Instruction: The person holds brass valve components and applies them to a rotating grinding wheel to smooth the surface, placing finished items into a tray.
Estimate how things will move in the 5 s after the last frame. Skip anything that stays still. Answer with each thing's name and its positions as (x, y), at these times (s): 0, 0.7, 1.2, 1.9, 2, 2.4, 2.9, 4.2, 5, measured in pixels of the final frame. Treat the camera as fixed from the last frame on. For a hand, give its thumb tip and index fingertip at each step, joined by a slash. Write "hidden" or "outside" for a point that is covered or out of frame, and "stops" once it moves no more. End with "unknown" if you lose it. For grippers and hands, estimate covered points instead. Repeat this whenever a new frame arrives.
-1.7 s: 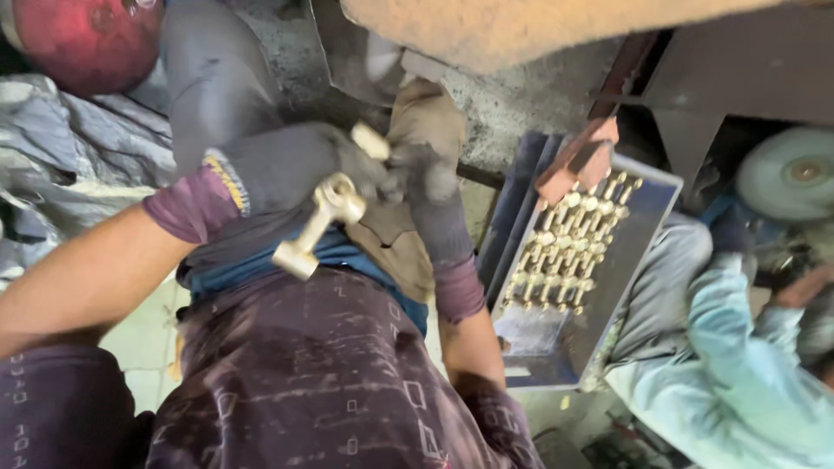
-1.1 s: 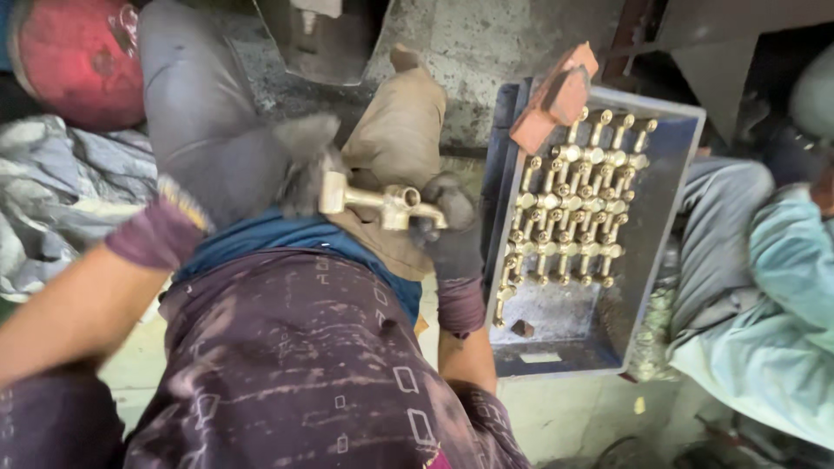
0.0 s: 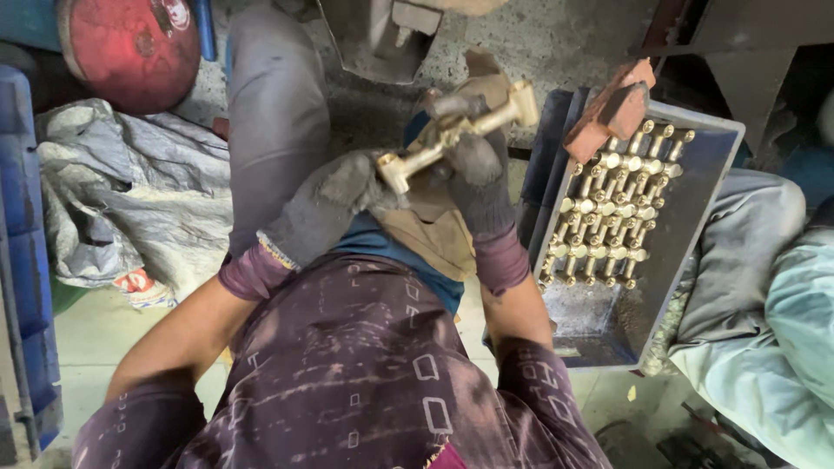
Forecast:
brass valve body: (456, 135) (393, 75) (373, 93) (422, 144) (439, 176) (479, 234) (477, 236) (401, 62) (447, 152)
left hand: (368, 188)/(375, 157) (357, 115)/(351, 74) (347, 104)/(345, 69) (337, 177)/(348, 149) (338, 193)/(343, 163) (364, 203)/(386, 167) (402, 254)/(418, 192) (382, 76)/(377, 74) (408, 167)/(396, 119)
right hand: (444, 143)/(439, 142) (410, 80)/(421, 49) (409, 108)/(407, 85) (433, 122)/(410, 136) (420, 187)/(432, 176) (461, 249)/(465, 230) (470, 229)/(453, 227) (425, 85)/(438, 77) (443, 151)/(452, 132)

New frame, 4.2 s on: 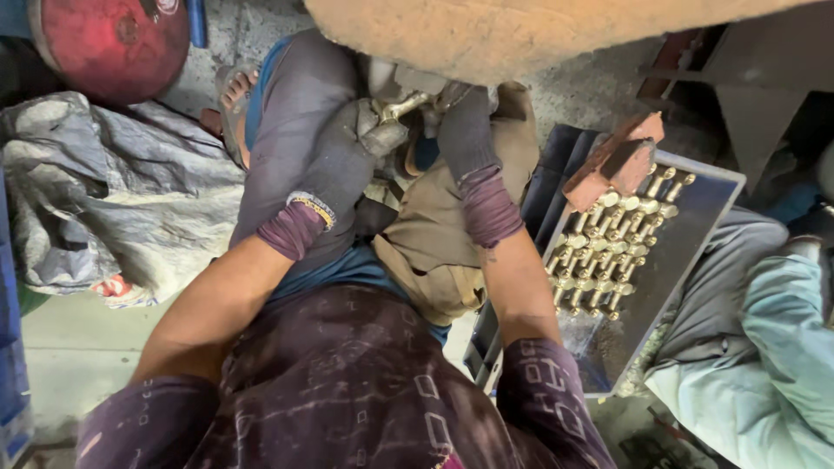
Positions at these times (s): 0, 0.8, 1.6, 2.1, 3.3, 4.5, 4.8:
brass valve body: (414, 99) (463, 205) (518, 289) (466, 174) (372, 119) (502, 296) (501, 362)
left hand: (401, 130)/(394, 124) (426, 227)/(414, 175) (442, 325)/(455, 306) (366, 221)/(393, 190) (354, 147)/(351, 101) (408, 276)/(428, 256) (452, 275)/(468, 266)
right hand: (435, 114)/(448, 104) (457, 200)/(467, 182) (488, 280)/(504, 257) (458, 182)/(457, 174) (410, 121)/(411, 118) (493, 306)/(513, 283) (453, 336)/(467, 312)

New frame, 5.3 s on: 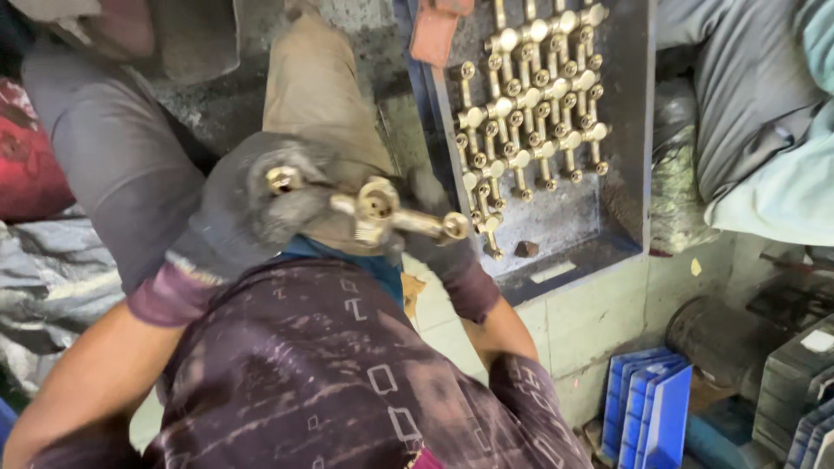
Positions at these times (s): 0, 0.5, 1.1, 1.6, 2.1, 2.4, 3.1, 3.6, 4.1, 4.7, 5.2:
brass valve body: (375, 208) (232, 113) (180, 69) (192, 67) (180, 119) (227, 124) (252, 139) (170, 46) (167, 56) (200, 89) (172, 50)
short reddish polishing compound block: (452, 4) outside (177, 77) (299, 12) (486, 2) outside stops
left hand: (267, 157)/(310, 171) (125, 118)/(157, 108) (149, 82)/(139, 69) (158, 89)/(135, 70) (139, 147)/(119, 144) (170, 157)/(125, 123) (143, 135)/(138, 117) (136, 78)/(98, 37) (96, 57)/(80, 34) (123, 106)/(127, 104) (105, 74)/(97, 54)
right hand: (381, 222)/(376, 203) outside (230, 93)/(236, 89) (358, 33)/(343, 13) (488, 19)/(516, 21) (431, 88)/(428, 64) (326, 137)/(327, 124) (232, 40)/(226, 7) (255, 66)/(267, 40) (274, 99)/(266, 86) (238, 70)/(234, 60)

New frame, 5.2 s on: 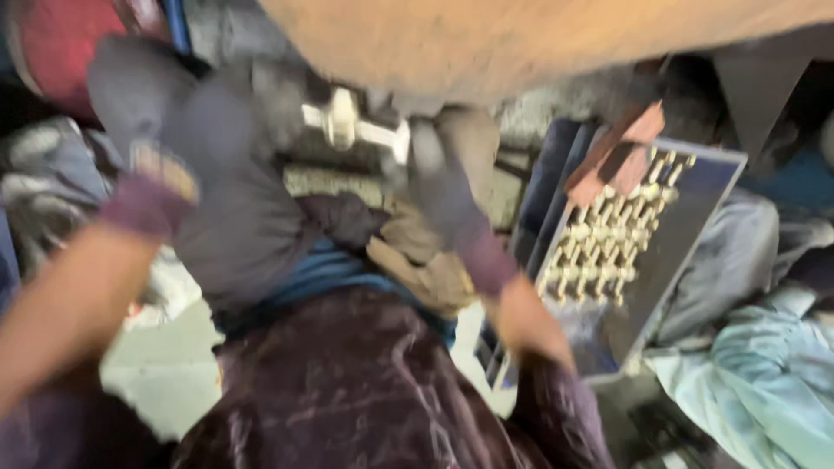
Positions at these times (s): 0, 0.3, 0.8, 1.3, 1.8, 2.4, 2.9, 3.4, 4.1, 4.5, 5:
brass valve body: (341, 120) (347, 145) (331, 133) (327, 130) (363, 178) (380, 251) (339, 129) (317, 128) (312, 116) (355, 174) (323, 136)
left hand: (272, 120)/(272, 98) (300, 149)/(288, 108) (279, 126)/(273, 108) (245, 128)/(250, 123) (307, 187)/(284, 161) (348, 274)/(339, 245) (303, 139)/(282, 96) (268, 112)/(254, 92) (260, 113)/(268, 85) (299, 194)/(290, 146) (279, 141)/(263, 103)
right hand: (391, 159)/(385, 142) (412, 162)/(415, 131) (391, 156)/(392, 144) (377, 146)/(382, 142) (423, 151)/(407, 185) (441, 257)/(442, 232) (395, 148)/(404, 129) (398, 163)/(390, 141) (377, 145)/(363, 147) (421, 195)/(424, 165) (392, 158)/(395, 135)

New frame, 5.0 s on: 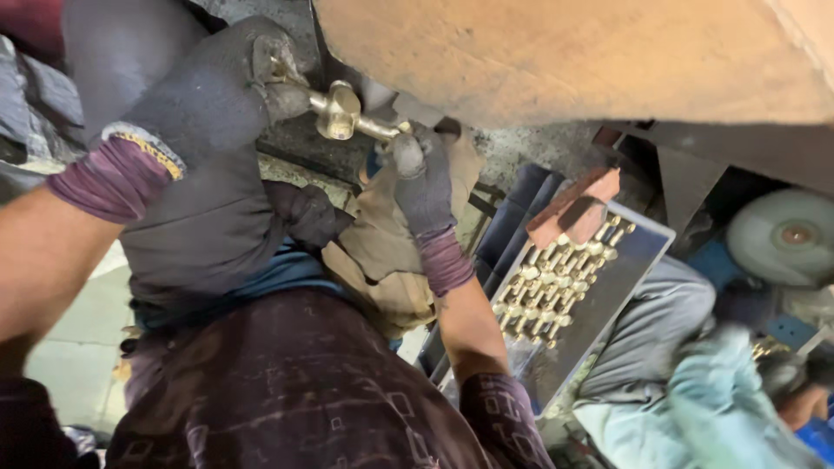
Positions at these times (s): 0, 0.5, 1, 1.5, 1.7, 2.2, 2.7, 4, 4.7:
brass valve body: (339, 111) (334, 125) (341, 106) (445, 301) (454, 360) (450, 346) (434, 202) (416, 141) (452, 294)
left hand: (303, 101)/(292, 61) (256, 95)/(299, 75) (280, 95)/(298, 101) (370, 285)/(367, 246) (404, 301)/(418, 252) (453, 354)/(454, 311) (361, 185)/(371, 163) (355, 147)/(351, 116) (400, 258)/(410, 199)
right hand: (396, 150)/(402, 129) (392, 169)/(392, 153) (390, 162)/(397, 162) (463, 311)/(433, 263) (470, 386)/(442, 327) (447, 371)/(465, 346) (456, 231)/(463, 218) (467, 129)/(459, 147) (484, 333)/(502, 317)

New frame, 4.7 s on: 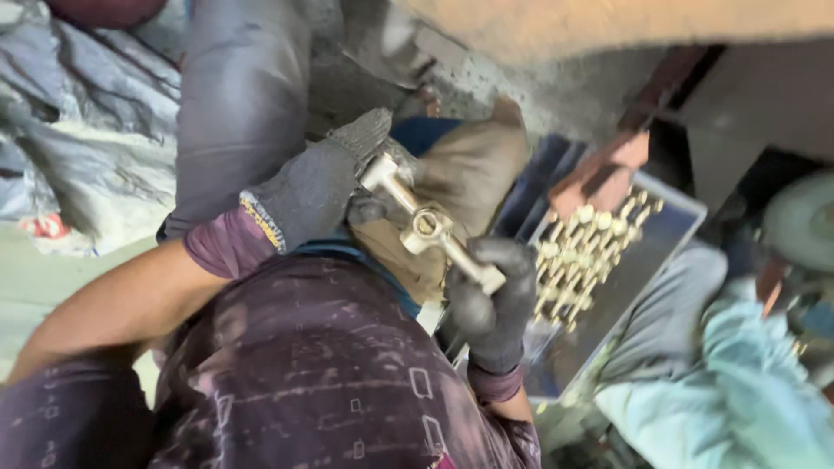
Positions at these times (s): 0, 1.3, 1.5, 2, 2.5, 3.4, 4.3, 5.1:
brass valve body: (427, 227) (445, 102) (432, 77) (416, 79) (409, 82) (460, 279) (475, 248) (417, 86)
left hand: (374, 190)/(384, 121) (362, 64)/(390, 20) (354, 55)/(358, 42) (350, 69)/(347, 48) (345, 54)/(355, 23) (434, 202)/(462, 179) (477, 180)/(476, 157) (356, 59)/(353, 46)
right hand: (461, 268)/(482, 250) (465, 130)/(477, 114) (453, 106)/(462, 89) (451, 88)/(462, 78) (470, 99)/(461, 102) (416, 303)/(452, 301) (474, 270)/(496, 263) (437, 111)/(448, 100)

